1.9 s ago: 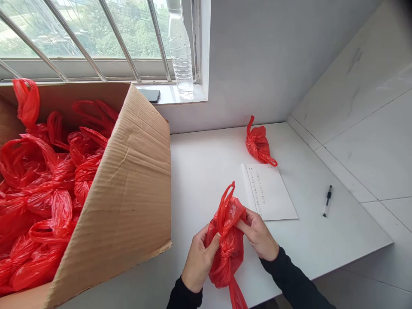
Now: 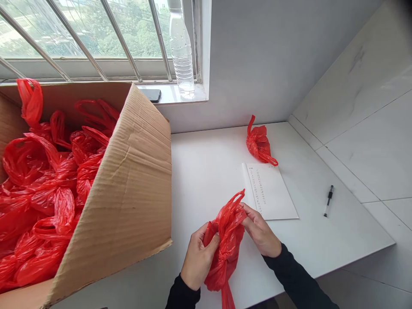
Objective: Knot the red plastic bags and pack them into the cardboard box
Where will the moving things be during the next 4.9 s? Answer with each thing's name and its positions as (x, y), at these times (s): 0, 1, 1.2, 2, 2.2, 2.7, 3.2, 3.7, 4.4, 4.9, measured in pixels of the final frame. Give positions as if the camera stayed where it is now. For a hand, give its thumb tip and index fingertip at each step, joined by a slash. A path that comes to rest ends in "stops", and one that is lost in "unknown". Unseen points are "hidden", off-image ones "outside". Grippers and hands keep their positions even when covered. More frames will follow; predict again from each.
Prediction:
knotted red plastic bag: (225, 243) (225, 246) (223, 242) (218, 229) (215, 229) (217, 232) (218, 235) (211, 232) (210, 229) (211, 221)
left hand: (223, 232)/(226, 235) (224, 233)/(226, 226) (223, 233)/(223, 224) (214, 229)/(213, 211) (213, 229)/(212, 213) (218, 233)/(215, 216) (215, 229)/(215, 214) (209, 227)/(206, 213) (204, 225)/(205, 214) (216, 236)/(210, 218)
right hand: (237, 214)/(231, 214) (232, 221)/(231, 218) (233, 221)/(228, 209) (232, 219)/(228, 217) (226, 233)/(222, 222) (226, 236)/(223, 224) (227, 228)/(227, 229) (227, 244)/(219, 228) (226, 248)/(218, 236) (227, 241)/(223, 226)

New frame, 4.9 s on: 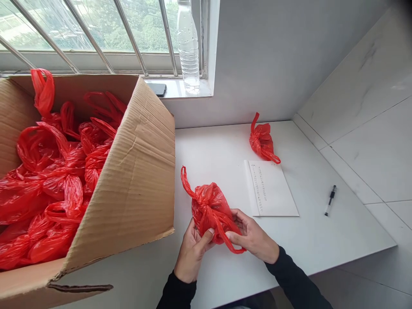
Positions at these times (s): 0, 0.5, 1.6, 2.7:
left hand: (216, 227)/(211, 211) (211, 222)/(215, 220) (218, 227)/(218, 219) (219, 229)/(220, 226)
right hand: (227, 232)/(223, 219) (226, 227)/(224, 222) (229, 220)/(226, 219) (227, 223)/(229, 230)

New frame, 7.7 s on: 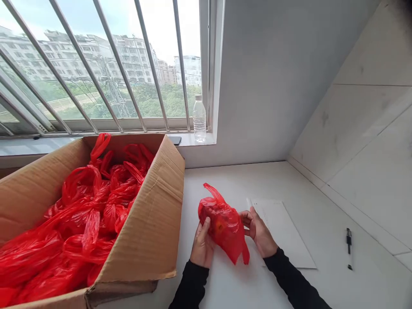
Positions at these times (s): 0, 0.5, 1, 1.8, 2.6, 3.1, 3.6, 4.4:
knotted red plastic bag: (222, 225) (229, 243) (223, 239) (224, 238) (225, 239) (222, 236) (222, 235) (225, 234)
left hand: (210, 216)/(213, 208) (220, 225)/(218, 214) (216, 229)/(225, 228) (222, 234)/(221, 224) (221, 233)/(219, 220) (217, 229)/(215, 219) (220, 231)/(217, 219) (224, 233)/(221, 221)
right hand: (251, 208)/(237, 217) (238, 217)/(232, 215) (246, 221)/(241, 211) (234, 229)/(233, 218) (235, 229)/(233, 227) (229, 240)/(228, 225) (229, 238)/(230, 228) (232, 232)/(230, 224)

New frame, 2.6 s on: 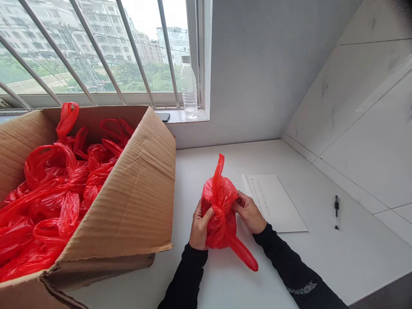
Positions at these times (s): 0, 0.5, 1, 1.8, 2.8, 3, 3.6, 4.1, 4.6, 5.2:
knotted red plastic bag: (219, 212) (216, 210) (216, 209) (219, 207) (214, 207) (214, 207) (217, 206) (219, 203) stops
right hand: (229, 201)/(227, 201) (224, 212)/(223, 199) (224, 210)/(224, 202) (227, 204)/(224, 198) (227, 210)/(222, 191) (225, 208)/(222, 193) (227, 203)/(225, 191) stops

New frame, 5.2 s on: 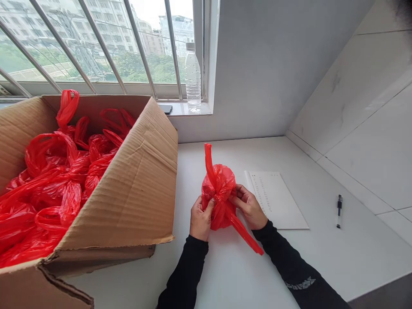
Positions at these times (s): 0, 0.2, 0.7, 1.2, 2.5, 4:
knotted red plastic bag: (219, 197) (218, 197) (217, 199) (217, 199) (218, 200) (211, 191)
left hand: (216, 198)/(215, 193) (215, 198)/(215, 192) (214, 198)/(215, 192) (215, 198)/(214, 192) (212, 197)/(213, 189) (213, 197)/(206, 189)
right hand: (231, 196)/(229, 187) (230, 196)/(228, 188) (228, 199)/(227, 191) (226, 201)/(226, 195) (227, 200)/(226, 197) (228, 202)/(229, 187)

